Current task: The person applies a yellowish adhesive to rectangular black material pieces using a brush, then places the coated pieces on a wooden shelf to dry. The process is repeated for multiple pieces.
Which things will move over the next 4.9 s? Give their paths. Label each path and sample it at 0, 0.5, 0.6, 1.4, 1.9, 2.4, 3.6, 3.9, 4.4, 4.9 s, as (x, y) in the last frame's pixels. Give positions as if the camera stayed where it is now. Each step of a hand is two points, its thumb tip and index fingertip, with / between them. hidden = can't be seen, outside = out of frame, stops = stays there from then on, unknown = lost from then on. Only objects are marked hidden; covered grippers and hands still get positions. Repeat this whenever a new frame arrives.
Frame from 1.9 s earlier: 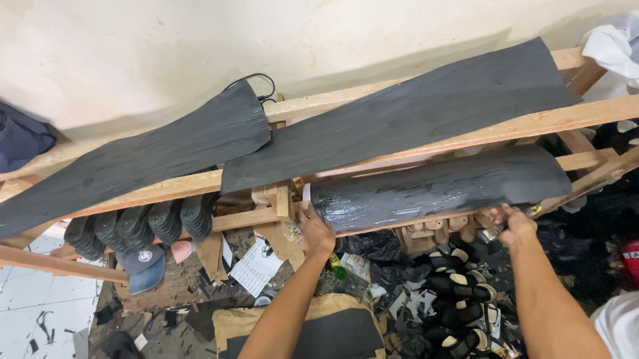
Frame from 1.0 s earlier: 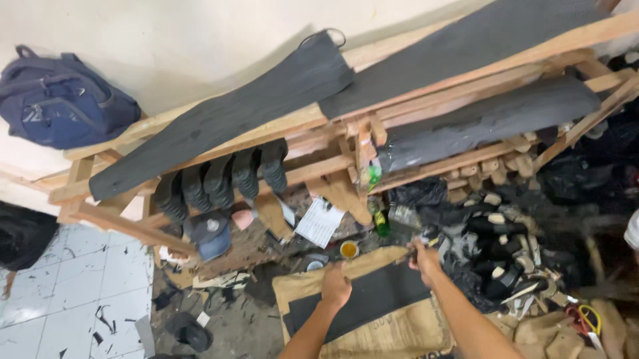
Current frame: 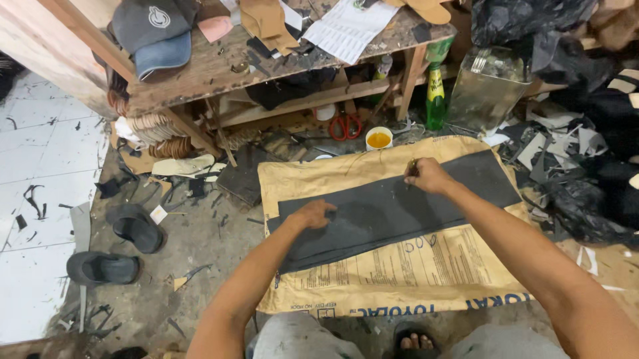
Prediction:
small glue brush: (413, 171) (411, 163) (412, 145) (388, 128) (354, 129) (397, 175) (484, 151) (393, 132) (384, 133) (322, 189)
left hand: (337, 222)/(346, 205) (333, 249)/(333, 214) (333, 251)/(332, 217) (335, 252)/(331, 220) (323, 235)/(323, 204) (313, 248)/(318, 210) (309, 252)/(312, 217) stops
right hand: (395, 178)/(397, 172) (401, 161)/(402, 157) (402, 143)/(404, 139) (379, 132)/(394, 131) (343, 143)/(345, 140) (390, 181)/(390, 177) (475, 156)/(479, 151) (386, 129)/(391, 127) (377, 127)/(389, 126) (316, 196)/(317, 192)

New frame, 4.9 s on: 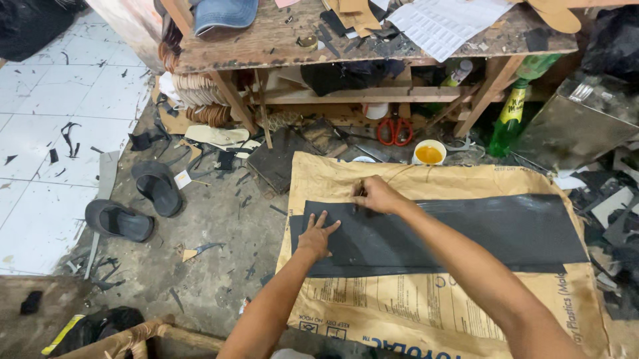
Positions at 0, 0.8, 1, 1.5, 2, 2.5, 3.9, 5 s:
small glue brush: (359, 194) (430, 214) (523, 212) (456, 146) (441, 145) (392, 184) (566, 233) (435, 156)
right hand: (351, 201)/(354, 196) (428, 218)/(428, 214) (511, 210)/(514, 204) (451, 145)/(457, 142) (431, 146)/(447, 146) (386, 187)/(390, 184) (554, 228)/(561, 227) (427, 152)/(434, 150)

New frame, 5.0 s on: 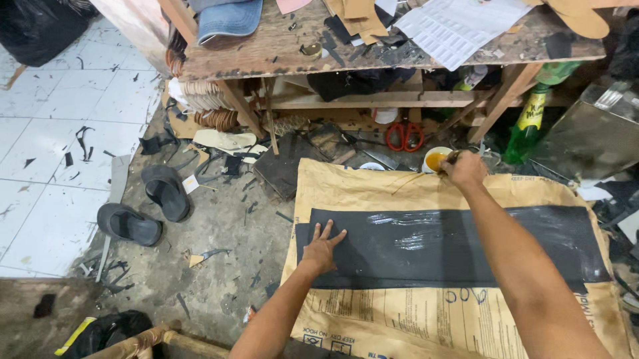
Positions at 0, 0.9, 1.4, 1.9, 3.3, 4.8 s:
small glue brush: (448, 163) (421, 260) (509, 239) (562, 253) (468, 279) (350, 163)
right hand: (439, 158)/(447, 156) (420, 267)/(422, 265) (501, 249)/(505, 247) (545, 251)/(547, 247) (471, 278)/(473, 276) (350, 166)/(350, 164)

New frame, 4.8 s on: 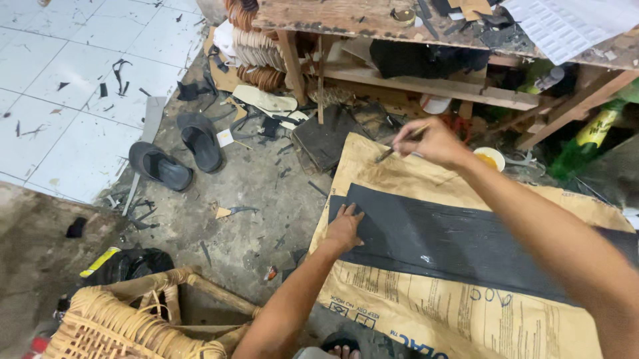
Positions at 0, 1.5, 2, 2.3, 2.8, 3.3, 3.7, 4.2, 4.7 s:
small glue brush: (399, 146) (375, 188) (446, 207) (490, 186) (503, 156) (411, 156) (355, 188) (348, 230) (402, 254)
left hand: (362, 248)/(364, 211) (361, 250)/(363, 219) (360, 250)/(362, 220) (359, 245)/(358, 211) (357, 246)/(355, 209) (353, 236)/(345, 212) (348, 236)/(336, 216) (334, 226)/(336, 219) (347, 236)/(333, 218)
right hand: (399, 148)/(399, 147) (373, 192)/(373, 187) (448, 217)/(451, 215) (486, 186)/(485, 183) (496, 151)/(501, 147) (412, 156)/(413, 155) (349, 195)/(352, 191) (344, 235)/(346, 230) (398, 262)/(399, 258)

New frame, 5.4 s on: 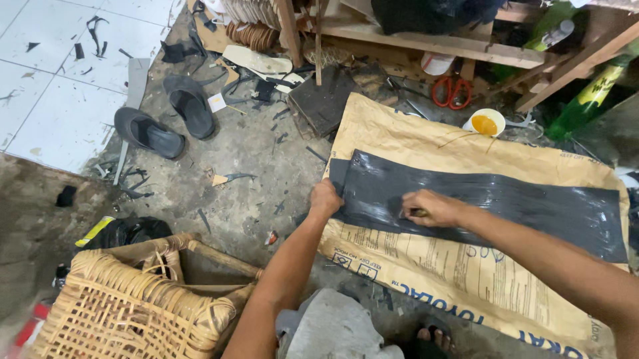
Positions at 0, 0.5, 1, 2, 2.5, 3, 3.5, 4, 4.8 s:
small glue brush: (412, 212) (504, 117) (510, 118) (399, 173) (436, 195) (449, 200) (398, 190) (427, 215) (541, 292)
long black sheet: (479, 209) (472, 208) (477, 208) (479, 208) (478, 210) (480, 214) (480, 209) (478, 209) (500, 220)
left hand: (346, 202)/(331, 186) (342, 191)/(338, 181) (349, 188)/(340, 177) (346, 183)/(335, 168) (346, 185)/(338, 172) (346, 188)/(337, 176) (348, 188)/(336, 173) (347, 184)/(337, 170) (407, 151)/(417, 146)
right hand: (415, 220)/(412, 217) (495, 113)/(500, 109) (499, 112)/(504, 109) (396, 184)/(397, 181) (436, 204)/(435, 201) (447, 205)/(444, 201) (396, 199)/(396, 193) (433, 221)/(435, 217) (520, 270)/(516, 273)

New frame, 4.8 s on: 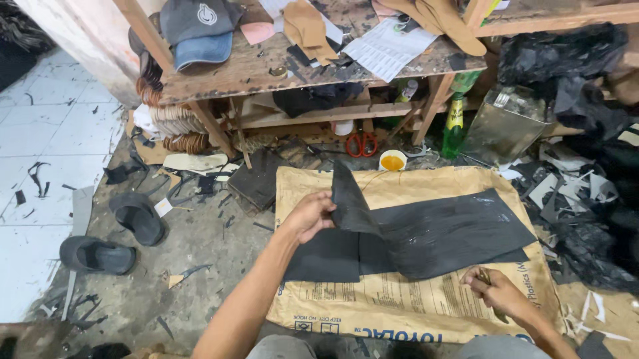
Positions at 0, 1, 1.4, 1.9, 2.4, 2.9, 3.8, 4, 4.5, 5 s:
small glue brush: (489, 292) (514, 252) (519, 248) (519, 243) hidden hidden hidden hidden outside (536, 64)
long black sheet: (429, 239) (485, 142) (457, 152) (443, 183) (477, 199) (576, 100) outside outside outside outside
left hand: (333, 206)/(339, 199) (437, 125)/(464, 94) (394, 138)/(414, 108) (324, 154)/(342, 128) (295, 153)/(313, 118) (367, 99)/(383, 49) (497, 12)/outside (487, 7)/outside (485, 40)/(486, 23) (409, 107)/(415, 101)
right hand: (467, 278)/(465, 281) (560, 225)/(544, 222) (555, 211)/(548, 224) (565, 215)/(551, 214) outside outside outside outside outside (531, 47)/(526, 67)

